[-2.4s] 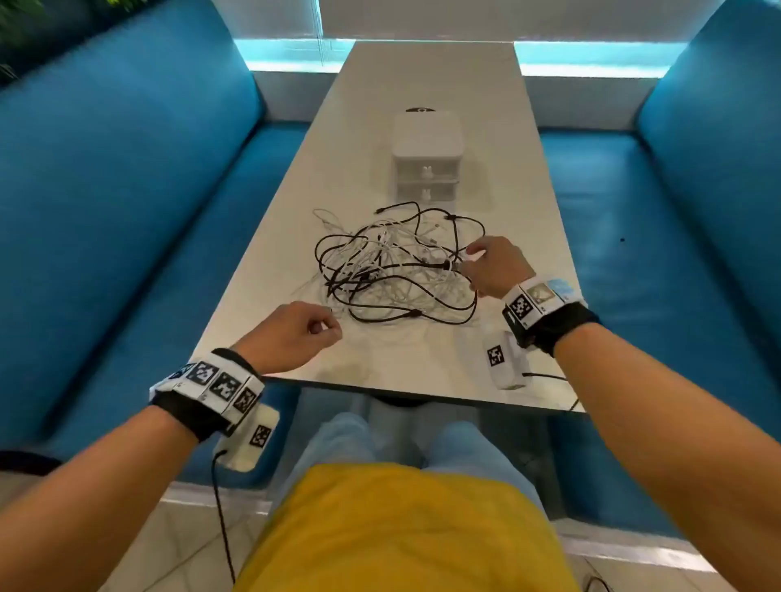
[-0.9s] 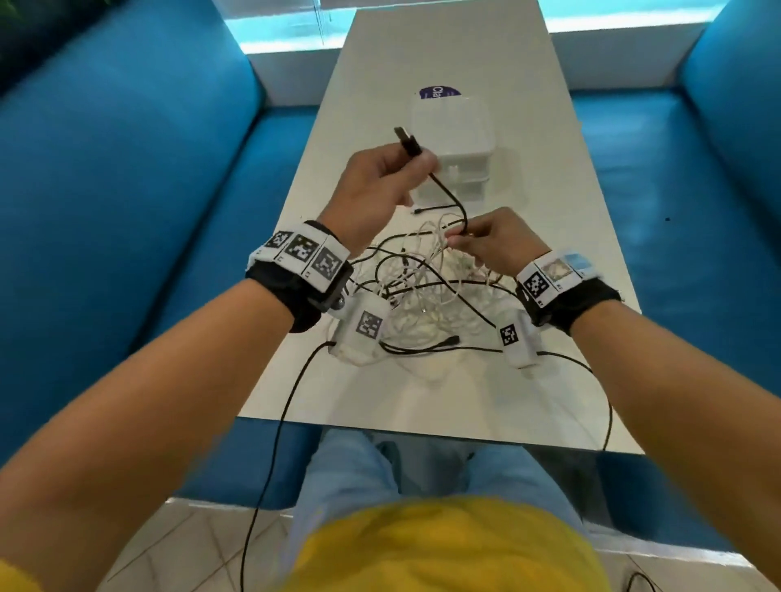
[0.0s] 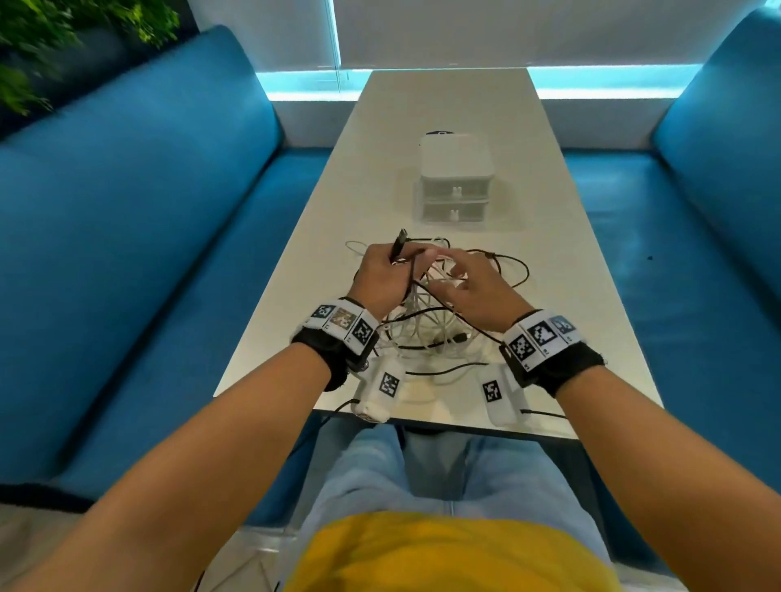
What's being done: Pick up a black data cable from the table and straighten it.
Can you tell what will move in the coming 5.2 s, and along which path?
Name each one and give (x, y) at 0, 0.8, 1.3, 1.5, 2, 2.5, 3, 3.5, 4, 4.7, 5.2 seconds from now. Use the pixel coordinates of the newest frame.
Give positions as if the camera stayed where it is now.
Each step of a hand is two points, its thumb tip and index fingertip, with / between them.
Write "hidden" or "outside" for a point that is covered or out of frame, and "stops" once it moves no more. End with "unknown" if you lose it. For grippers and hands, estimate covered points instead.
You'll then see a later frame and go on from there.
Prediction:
black USB data cable: (421, 287) (381, 301) (441, 286) (371, 295) (310, 283) (355, 257) (379, 257) (369, 246) (329, 250) (324, 262) (419, 240)
tangled bunch of black and white cables: (427, 311) (423, 306) (441, 306) (435, 301) (448, 298) (429, 316) (448, 318) (453, 306) (448, 294) (434, 297) (441, 302)
left hand: (433, 252)/(439, 249) (404, 241)/(415, 241) (443, 281)/(441, 285) (425, 261)/(437, 269) (370, 269)/(384, 273) (421, 265)/(427, 261) (453, 275)/(448, 282) (444, 268)/(453, 278) (401, 256)/(404, 253) (417, 260)/(420, 260) (457, 269)/(445, 276)
right hand: (421, 284)/(426, 260) (422, 273)/(418, 260) (449, 265)/(430, 263) (441, 285)/(442, 258) (502, 288)/(499, 299) (427, 277)/(417, 272) (432, 254)/(426, 255) (459, 276)/(468, 302) (490, 271)/(498, 297) (444, 269)/(441, 242) (446, 246)/(441, 251)

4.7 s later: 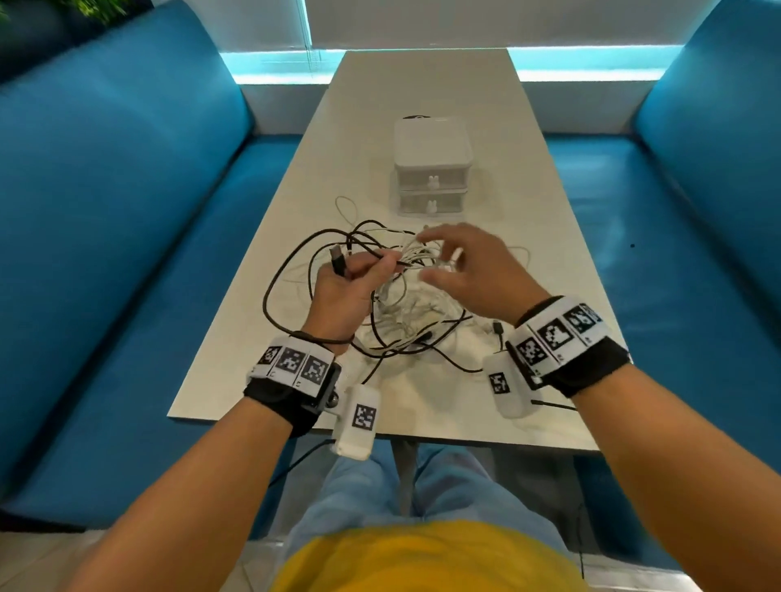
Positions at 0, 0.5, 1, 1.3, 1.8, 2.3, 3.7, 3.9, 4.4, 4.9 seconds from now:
black USB data cable: (287, 262) (390, 236) (490, 223) (492, 240) (336, 163) (394, 136) (212, 288) (207, 280) (344, 421) (376, 450)
tangled bunch of black and white cables: (409, 299) (416, 304) (422, 300) (424, 297) (415, 302) (415, 306) (414, 290) (406, 294) (425, 289) (469, 309)
left hand: (388, 259)/(392, 259) (432, 268)/(420, 276) (414, 266)/(402, 279) (412, 265)/(417, 267) (364, 252)/(373, 256) (403, 231)/(409, 229) (355, 233)/(365, 238) (373, 210)/(383, 217) (449, 301)/(455, 280) (495, 204)/(504, 233)
right hand: (418, 268)/(414, 238) (419, 244)/(413, 250) (430, 259)/(429, 269) (437, 233)/(420, 257) (461, 271)/(475, 298) (420, 258)/(425, 269) (457, 272)/(447, 261) (420, 267)/(413, 277) (457, 220)/(448, 230) (677, 415)/(671, 412)

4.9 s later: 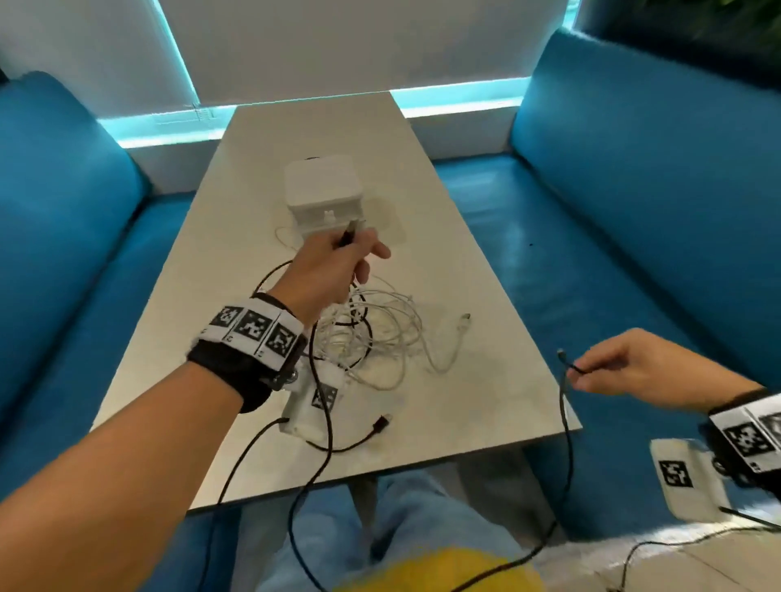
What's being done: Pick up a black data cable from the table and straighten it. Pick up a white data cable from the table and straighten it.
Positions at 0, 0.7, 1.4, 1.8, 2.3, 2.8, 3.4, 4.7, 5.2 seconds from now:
black USB data cable: (297, 507) (514, 365) (593, 440) (592, 462) (602, 438) (426, 367) (340, 429) (348, 492) (294, 468)
tangled bunch of black and white cables: (366, 327) (366, 327) (366, 327) (366, 327) (366, 327) (366, 327) (366, 327) (305, 324) (319, 324)
left hand: (372, 228)/(387, 254) (567, 236)/(571, 302) (660, 235)/(649, 305) (674, 291)/(682, 338) (636, 352)/(661, 378) (362, 259)/(384, 275) (238, 308)/(240, 312) (359, 352)/(339, 364) (239, 277)/(237, 293)
right hand: (575, 389)/(568, 388) (498, 379)/(491, 395) (586, 534)/(581, 544) (588, 583)/outside (594, 457)/(580, 446) (440, 365)/(439, 400) (355, 326)/(341, 331) (370, 320)/(358, 324) (407, 306)/(390, 310)

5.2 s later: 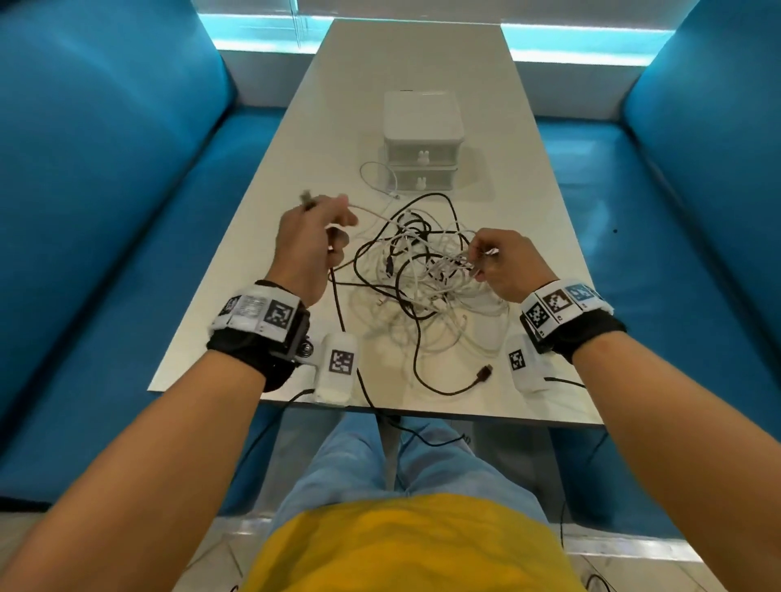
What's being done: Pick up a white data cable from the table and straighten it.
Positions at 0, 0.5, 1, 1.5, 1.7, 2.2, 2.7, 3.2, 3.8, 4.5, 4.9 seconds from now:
black USB data cable: (362, 388) (363, 391) (395, 384) (404, 359) (399, 377) (403, 380) (402, 380) (391, 361) (379, 353) (391, 355) (401, 350)
white USB data cable: (372, 216) (376, 188) (408, 205) (421, 243) (443, 216) (435, 231) (415, 262) (409, 243) (399, 255) (408, 259) (396, 265)
tangled bunch of black and white cables: (417, 262) (442, 274) stops
left hand: (342, 201)/(340, 216) (323, 166)/(322, 193) (364, 140)/(354, 177) (384, 156)/(408, 174) (423, 190)/(436, 219) (431, 253)/(433, 211) (439, 275)/(445, 251) (431, 219)/(445, 225) (413, 206)/(433, 232) (410, 201)/(431, 223) (364, 175)/(382, 188)
right hand: (488, 266)/(471, 265) (493, 246)/(479, 245) (443, 251)/(443, 247) (473, 274)/(474, 282) (457, 212)/(451, 195) (440, 208)/(435, 210) (408, 214)/(395, 216) (425, 197)/(419, 199) (417, 197)/(412, 199) (419, 188)/(409, 179) (402, 262)/(398, 251)

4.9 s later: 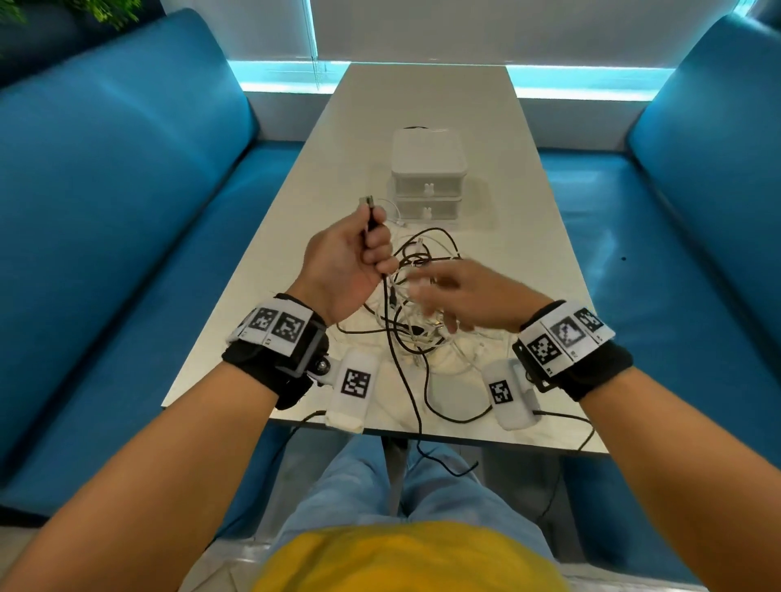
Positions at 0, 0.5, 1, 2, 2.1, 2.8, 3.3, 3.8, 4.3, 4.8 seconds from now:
black USB data cable: (400, 372) (374, 416) (391, 402) (381, 399) (384, 400) (410, 428) (409, 421) (386, 410) (370, 402) (381, 404)
white USB data cable: (397, 290) (443, 222) (321, 231) (262, 239) (268, 240) (462, 215) (432, 268) (369, 216) (373, 197) (429, 244)
tangled bunch of black and white cables: (427, 305) (419, 291) (414, 299) (410, 301) (414, 301) (433, 294) (426, 294) (415, 286) (411, 284) (422, 300)
left hand: (369, 208)/(384, 220) (413, 246)/(425, 239) (414, 240)/(427, 250) (363, 181)/(385, 187) (371, 184)/(392, 176) (455, 266)/(457, 270) (399, 257)/(410, 261) (353, 257)/(365, 257) (361, 248)/(375, 253) (430, 250)/(434, 257)
right hand: (403, 288)/(400, 277) (447, 245)/(436, 255) (450, 293)/(438, 265) (422, 291)/(412, 277) (422, 282)/(418, 284) (455, 229)/(452, 220) (454, 273)/(444, 270) (458, 286)/(449, 286) (455, 286)/(448, 283) (428, 237)/(427, 246)

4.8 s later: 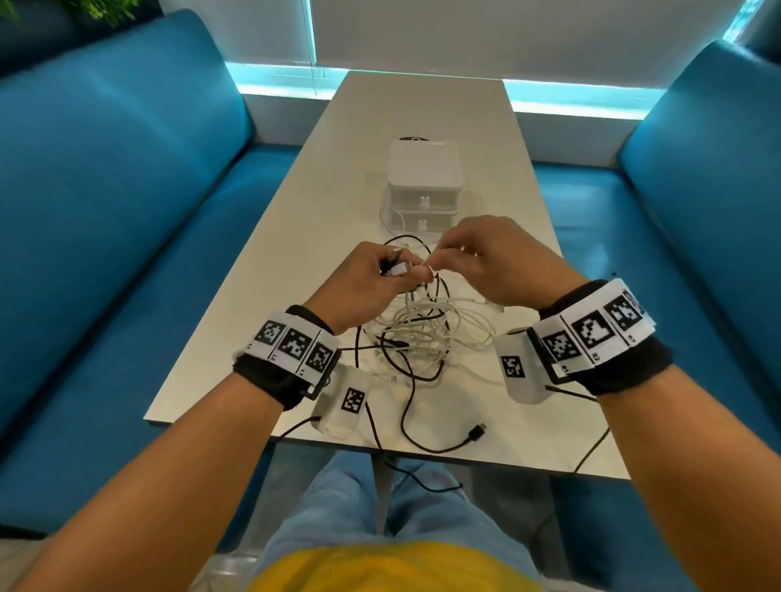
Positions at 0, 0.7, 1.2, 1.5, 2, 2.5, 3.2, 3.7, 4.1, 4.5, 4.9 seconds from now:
black USB data cable: (372, 425) (379, 440) (348, 428) (338, 428) (360, 422) (413, 431) (435, 442) (526, 402) (686, 490) (707, 480) (718, 542)
white USB data cable: (425, 262) (454, 254) (355, 208) (369, 197) (495, 215) (672, 322) (639, 348) (643, 413) outside (651, 546) (735, 583)
tangled bunch of black and white cables: (417, 323) (423, 312) (407, 308) (427, 309) stops
left hand: (426, 268)/(429, 276) (422, 289)/(422, 294) (341, 266)/(347, 269) (351, 250)/(357, 254) (394, 232)/(393, 240) (507, 252)/(504, 277) (526, 352)/(510, 357) (653, 378)/(643, 379) (771, 404)/outside (742, 354)/(757, 390) (757, 384)/(758, 416)
right hand: (424, 255)/(422, 264) (463, 300)/(476, 269) (493, 317)/(486, 331) (480, 265)/(482, 251) (562, 216)/(543, 235) outside/(762, 343) (717, 376)/(724, 362) (699, 421)/(682, 435) (746, 458)/(735, 455) (710, 445)/(671, 489) (651, 502)/(629, 532)

